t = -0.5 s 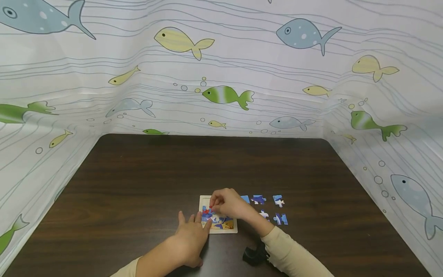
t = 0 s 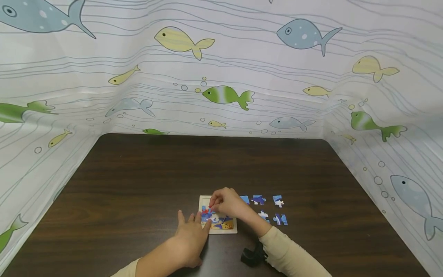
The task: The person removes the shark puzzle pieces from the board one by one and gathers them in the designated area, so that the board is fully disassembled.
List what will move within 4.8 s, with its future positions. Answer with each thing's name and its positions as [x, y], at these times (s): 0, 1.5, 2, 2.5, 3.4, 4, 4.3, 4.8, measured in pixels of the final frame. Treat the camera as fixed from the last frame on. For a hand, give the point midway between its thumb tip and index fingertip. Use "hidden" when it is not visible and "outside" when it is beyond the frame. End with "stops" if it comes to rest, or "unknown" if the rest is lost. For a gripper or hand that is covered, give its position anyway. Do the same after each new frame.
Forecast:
blue and red puzzle piece: [206, 212] [237, 206] [241, 220] stops
left hand: [202, 246] [200, 254] [194, 258] [195, 256] [196, 241] unknown
right hand: [207, 211] [236, 205] [241, 218] [241, 219] [219, 213] [214, 219] [217, 220] [218, 215]

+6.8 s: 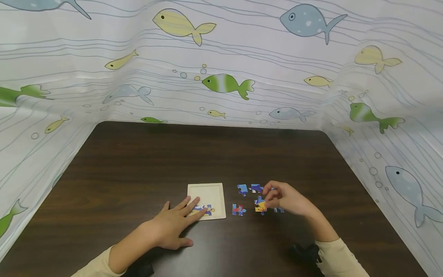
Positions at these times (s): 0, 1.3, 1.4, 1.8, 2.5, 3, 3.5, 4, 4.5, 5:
yellow and blue corner puzzle piece with orange figure: [261, 205] [284, 226] stops
blue, white and yellow edge puzzle piece: [207, 210] [207, 210] [207, 210] [207, 210] [203, 210] [214, 208] [261, 221] [267, 226] stops
right hand: [261, 202] [265, 212] [248, 209] [208, 205] [204, 210] [217, 208] [265, 220] [273, 226] [230, 213] [193, 210]

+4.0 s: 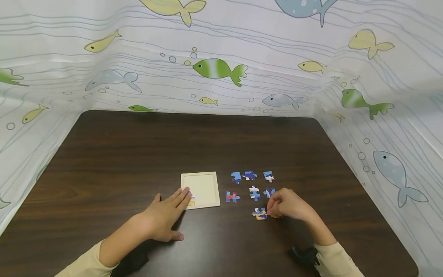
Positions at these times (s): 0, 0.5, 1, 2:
right hand: [267, 214] [224, 202] [186, 201] [188, 201]

